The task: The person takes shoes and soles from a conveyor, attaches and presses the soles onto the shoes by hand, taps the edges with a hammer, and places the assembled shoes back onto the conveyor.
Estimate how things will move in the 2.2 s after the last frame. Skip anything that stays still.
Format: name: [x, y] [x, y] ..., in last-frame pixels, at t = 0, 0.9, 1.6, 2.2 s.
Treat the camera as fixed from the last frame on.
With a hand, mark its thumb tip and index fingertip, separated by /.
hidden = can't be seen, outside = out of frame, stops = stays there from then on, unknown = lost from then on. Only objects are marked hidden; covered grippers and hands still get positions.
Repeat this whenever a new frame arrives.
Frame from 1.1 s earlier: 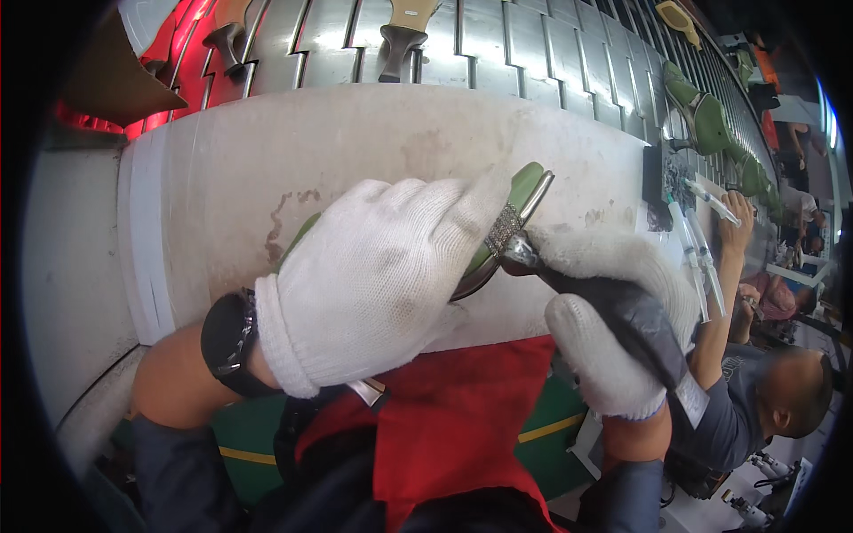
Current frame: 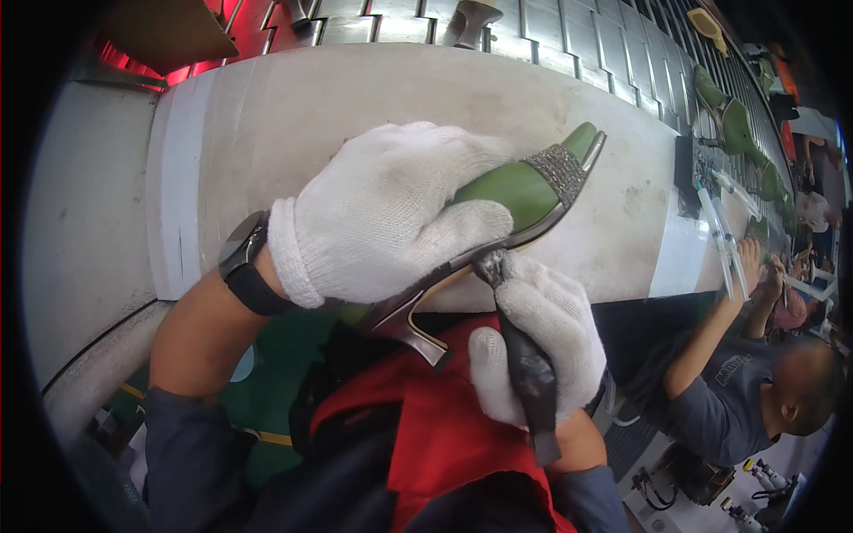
green high-heeled shoe with glittery strap: [482, 220] [510, 203] [560, 190] [551, 326]
dark metal shoe hammer: [522, 352] [659, 289] [628, 212] [676, 513]
left hand: [483, 212]/[505, 150] [524, 229]/[516, 153] [579, 256]/outside [626, 350]/[747, 294]
right hand: [478, 321]/[505, 286] [613, 273]/[636, 230] [609, 178]/[598, 170] [620, 512]/[686, 494]

